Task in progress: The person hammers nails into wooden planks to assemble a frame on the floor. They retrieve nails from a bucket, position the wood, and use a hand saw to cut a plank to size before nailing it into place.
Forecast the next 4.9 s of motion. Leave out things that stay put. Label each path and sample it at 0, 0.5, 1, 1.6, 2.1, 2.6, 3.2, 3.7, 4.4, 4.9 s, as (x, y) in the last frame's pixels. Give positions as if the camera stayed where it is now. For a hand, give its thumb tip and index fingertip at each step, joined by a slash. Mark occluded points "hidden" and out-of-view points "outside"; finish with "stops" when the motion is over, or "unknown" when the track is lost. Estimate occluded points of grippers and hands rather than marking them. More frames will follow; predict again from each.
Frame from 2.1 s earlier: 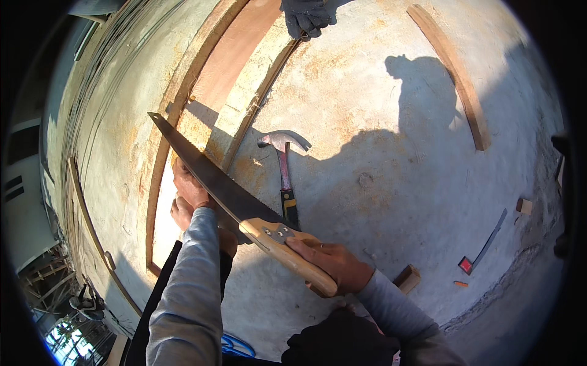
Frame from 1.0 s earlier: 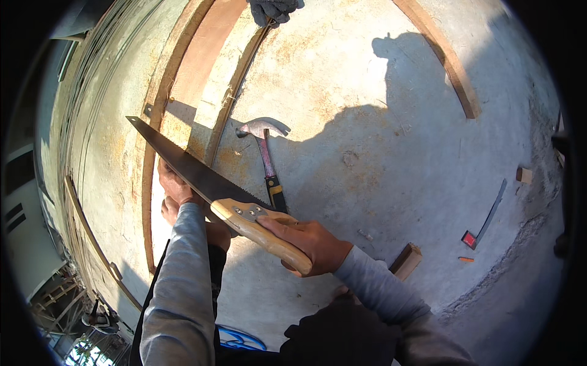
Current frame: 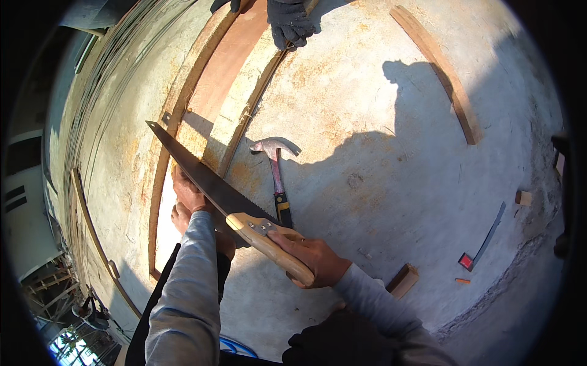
hand saw with wooden handle: (227, 201) (253, 219) (244, 209) (267, 222) (246, 207) (257, 218) (247, 210) (344, 197) (402, 205) (404, 200)
short wooden block: (186, 168) (184, 167) (182, 166) (185, 169) (183, 167) (184, 166) (184, 164) (200, 178) (213, 172) (147, 209)
left hand: (194, 165)/(190, 165) (197, 168)/(192, 166) (198, 166)/(194, 169) (202, 167)/(198, 171) (200, 166)/(197, 170) (196, 165)/(194, 168) (194, 166)/(192, 169) (179, 165)/(178, 164) (221, 193)/(198, 153) (146, 205)/(131, 189)
right hand: (299, 280)/(288, 243) (306, 279)/(295, 250) (307, 280)/(296, 243) (315, 286)/(305, 257) (314, 282)/(307, 256) (312, 282)/(305, 256) (319, 287)/(312, 263) (382, 300)/(391, 286) (409, 272)/(416, 247) (195, 232)/(182, 213)

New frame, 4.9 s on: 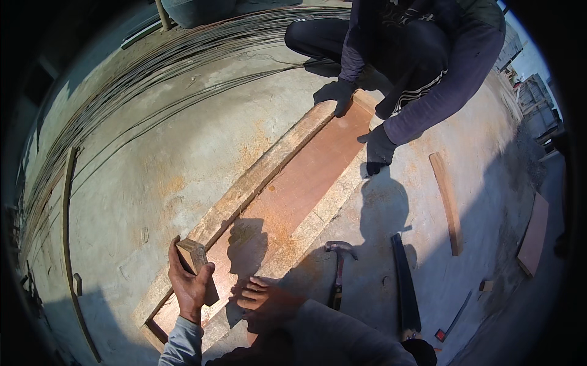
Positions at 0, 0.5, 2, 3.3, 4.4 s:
claw hammer: (338, 279) (338, 279) (355, 267) (339, 263) (327, 239)
short wooden block: (197, 268) (212, 260) (283, 196) stops
left hand: (210, 268)/(183, 239) (197, 243)/(191, 226) (271, 183)/(268, 192) (266, 186)/(269, 195) (271, 180)/(267, 193)
right hand: (254, 306)/(244, 285) (245, 280)/(242, 266) (333, 290)/(337, 288) (311, 271)/(320, 268) (328, 261)/(335, 249)

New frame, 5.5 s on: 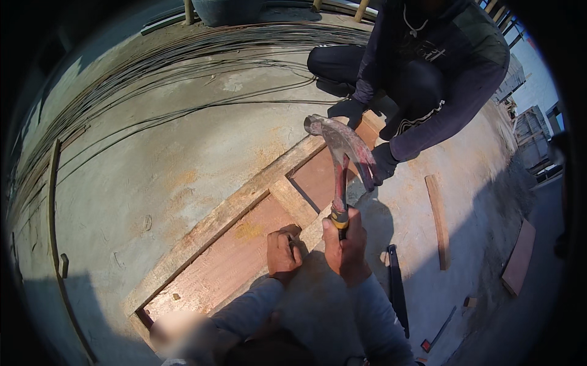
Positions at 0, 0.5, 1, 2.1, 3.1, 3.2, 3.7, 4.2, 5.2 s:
claw hammer: (340, 188) (362, 205) (346, 237) (302, 252) (314, 240) (282, 270) (283, 272) (318, 236) (336, 210)
left hand: (293, 247)/(290, 236) (291, 249)/(290, 241) (286, 245)/(287, 239) (253, 290)/(241, 276) (260, 308)/(239, 288) stops
right hand: (324, 226)/(335, 218) (331, 226)/(337, 221) (338, 252)/(345, 245) (330, 269)/(330, 251) (333, 254)/(317, 245) (328, 261)/(311, 253) (329, 257)/(312, 245) (342, 251)/(336, 231) (336, 226)/(336, 213)

